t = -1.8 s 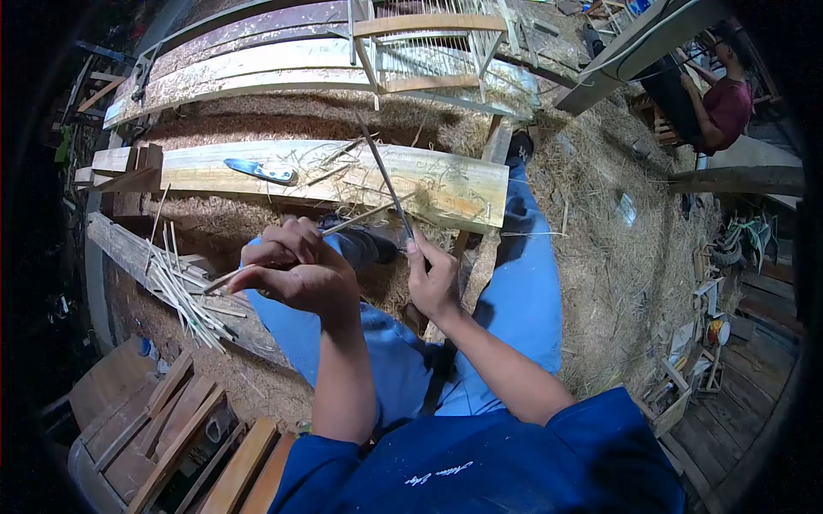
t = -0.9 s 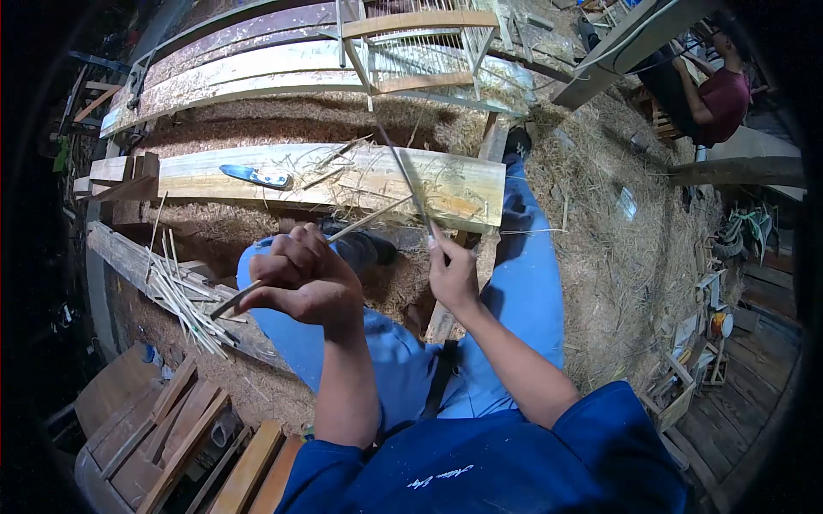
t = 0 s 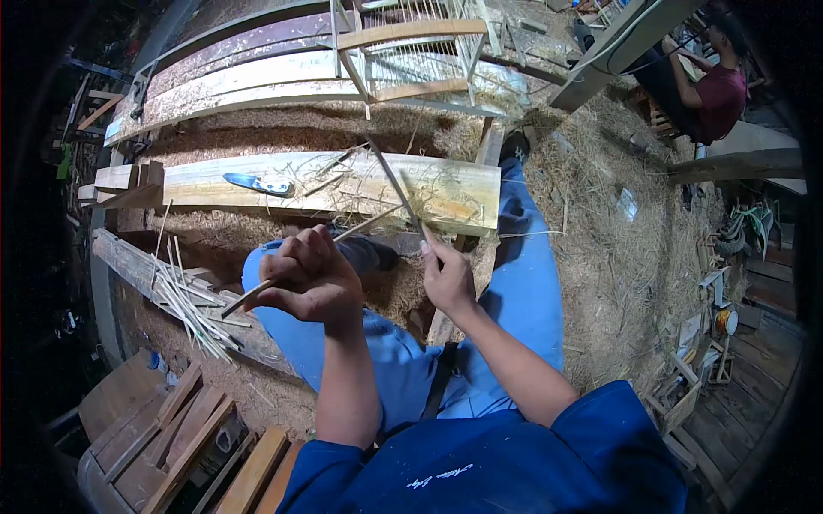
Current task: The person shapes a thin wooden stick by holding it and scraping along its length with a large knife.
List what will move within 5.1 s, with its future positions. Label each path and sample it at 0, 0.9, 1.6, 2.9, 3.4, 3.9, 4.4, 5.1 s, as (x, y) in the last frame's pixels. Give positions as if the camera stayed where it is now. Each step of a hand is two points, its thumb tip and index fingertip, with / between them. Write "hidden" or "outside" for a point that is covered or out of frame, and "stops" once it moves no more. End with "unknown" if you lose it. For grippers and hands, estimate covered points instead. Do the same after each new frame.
thin wooden stick: (329, 243) (331, 240) (315, 242) (283, 210) (329, 206) (385, 227) (389, 264) (375, 278)
large knife with black handle: (408, 208) (405, 210) (418, 209) (457, 237) (495, 218) (486, 194) (466, 194) (485, 209)
left hand: (240, 305)/(295, 277) (236, 304)/(293, 274) (223, 297)/(279, 270) (283, 219)/(298, 185) (313, 193)/(330, 171) (381, 224)/(401, 212) (391, 253)/(410, 244) (324, 354)/(326, 314)
right hand: (426, 247)/(424, 228) (423, 251)/(424, 232) (431, 246)/(433, 234) (442, 245)/(440, 259) (487, 228)/(475, 234) (464, 190)/(459, 199) (440, 184)/(438, 188) (453, 201)/(459, 206)

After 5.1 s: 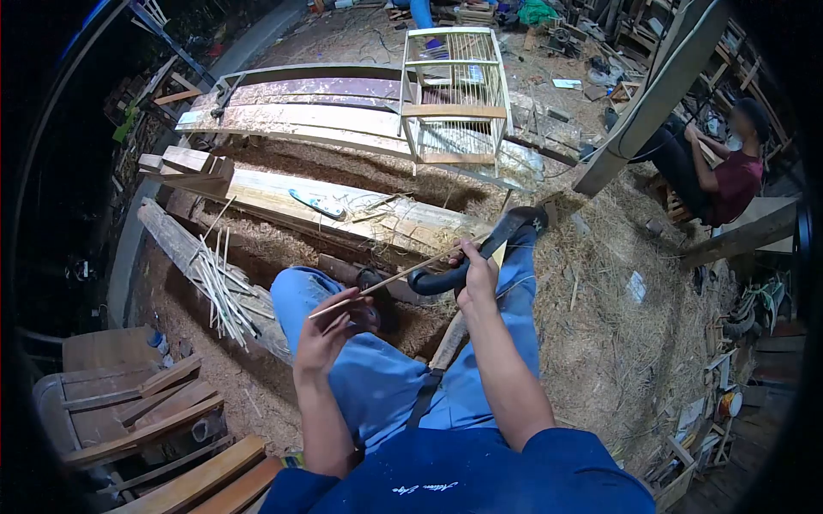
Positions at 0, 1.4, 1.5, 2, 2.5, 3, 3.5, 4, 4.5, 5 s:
thin wooden stick: (396, 278) (388, 233) (392, 234) (389, 233) (391, 226) (392, 229) (389, 229) (387, 230) (373, 219) (360, 223)
large knife with black handle: (487, 249) (409, 247) (401, 239) (423, 251) (423, 250) (419, 250) (417, 244) (416, 240) (456, 265) (449, 269)
left hand: (346, 315)/(355, 289) (354, 228)/(367, 226) (366, 228)/(375, 226) (360, 226)/(372, 227) (367, 220)/(376, 221) (364, 224)/(374, 224) (361, 224)/(370, 221) (357, 227)/(368, 225) (348, 216)/(353, 217) (346, 225)/(347, 224)
right hand: (464, 239)/(469, 244) (428, 303)/(426, 274) (423, 301)/(419, 270) (430, 291)/(428, 270) (432, 286)/(430, 263) (422, 279)/(417, 259) (424, 272)/(419, 254) (428, 275)/(424, 258) (446, 280)/(452, 258) (435, 286)/(440, 272)

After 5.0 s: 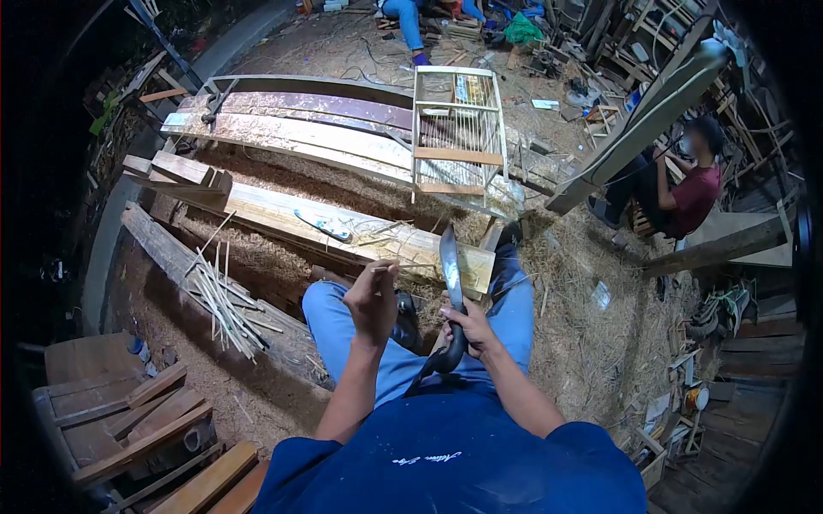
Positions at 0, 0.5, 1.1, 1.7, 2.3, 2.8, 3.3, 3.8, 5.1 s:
thin wooden stick: (401, 266) (394, 266) (410, 273) (419, 259) (425, 254) (414, 257) (416, 260) (411, 262) (415, 253)
large knife with black handle: (454, 293) (431, 278) (415, 263) (430, 267) (424, 257) (429, 264) (438, 276) (430, 253) (437, 266)
left hand: (390, 267)/(390, 266) (397, 266)/(399, 262) (414, 271)/(415, 269) (410, 264)/(411, 264) (420, 257)/(422, 255) (409, 261)/(411, 260) (401, 263)/(405, 262) (399, 267)/(400, 267) (411, 255)/(413, 256)
right hand: (445, 307)/(445, 295) (438, 304)/(436, 312) (417, 312)/(431, 316) (431, 304)/(440, 311) (428, 297)/(438, 304) (429, 303)/(437, 311) (441, 312)/(448, 316) (428, 293)/(439, 301) (430, 308)/(437, 317)

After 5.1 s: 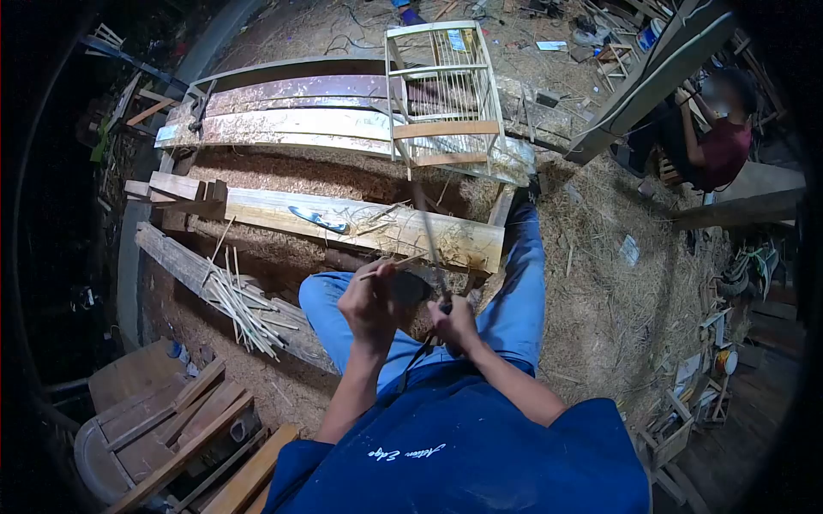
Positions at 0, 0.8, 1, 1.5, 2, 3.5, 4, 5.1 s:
thin wooden stick: (392, 266) (389, 264) (391, 267) (397, 266) (407, 269) (410, 276) (399, 269) (402, 264)
large knife with black handle: (435, 257) (450, 256) (449, 246) (431, 260) (441, 250) (422, 257) (433, 247) (428, 255)
left hand: (387, 270)/(392, 268) (378, 268)/(381, 270) (382, 269)/(385, 269) (382, 269)/(385, 270) (399, 270)/(402, 273) (404, 279)/(408, 277) (398, 278)/(396, 270) (396, 263)/(399, 264)
right hand: (430, 304)/(439, 312) (444, 295)/(450, 305) (436, 288)/(443, 297) (434, 294)/(441, 300) (443, 290)/(451, 296) (427, 304)/(438, 307) (432, 299)/(445, 303) (424, 303)/(434, 310)

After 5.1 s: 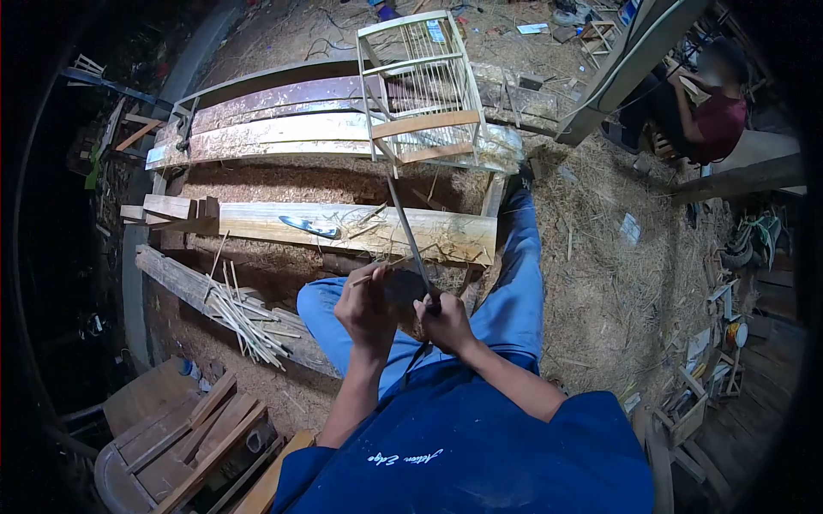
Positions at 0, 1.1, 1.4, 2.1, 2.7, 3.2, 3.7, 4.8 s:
thin wooden stick: (386, 267) (394, 269) (390, 271) (391, 270) (370, 270) (388, 297) (399, 305) (389, 301)
large knife with black handle: (417, 254) (411, 249) (422, 249) (430, 248) (443, 255) (436, 264) (386, 294) (436, 258)
left hand: (379, 267)/(383, 267) (383, 272)/(385, 271) (377, 275)/(382, 274) (374, 275)/(381, 273) (341, 279)/(350, 273) (365, 311)/(368, 302) (381, 322)/(383, 313) (361, 317)/(370, 311)
right hand: (417, 303)/(427, 309) (420, 302)/(429, 307) (429, 294)/(438, 304) (433, 289)/(442, 295) (445, 293)/(455, 296) (447, 293)/(454, 298) (415, 326)/(423, 330) (446, 280)/(448, 299)

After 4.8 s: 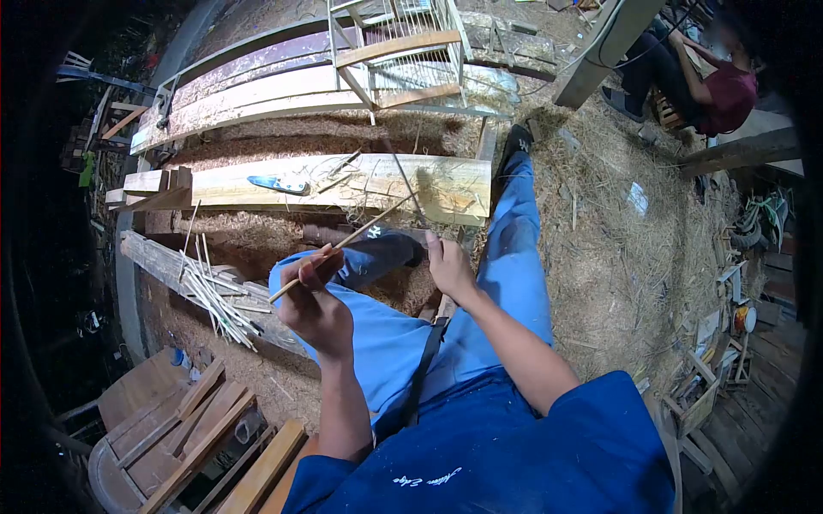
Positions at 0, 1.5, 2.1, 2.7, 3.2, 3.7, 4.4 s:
large knife with black handle: (417, 206) (389, 223) (358, 236) (411, 210) (401, 215) (425, 205) (403, 220)
left hand: (303, 265)/(317, 259) (311, 265)/(327, 258) (313, 259)/(329, 256) (304, 260)/(324, 254) (316, 258)/(336, 252) (315, 263)/(336, 253) (315, 264)/(330, 262)
right hand: (428, 232)/(433, 258) (404, 255)/(417, 275) (392, 276)/(406, 292) (424, 245)/(434, 263) (425, 252)/(434, 269) (435, 247)/(442, 266) (420, 260)/(430, 279)

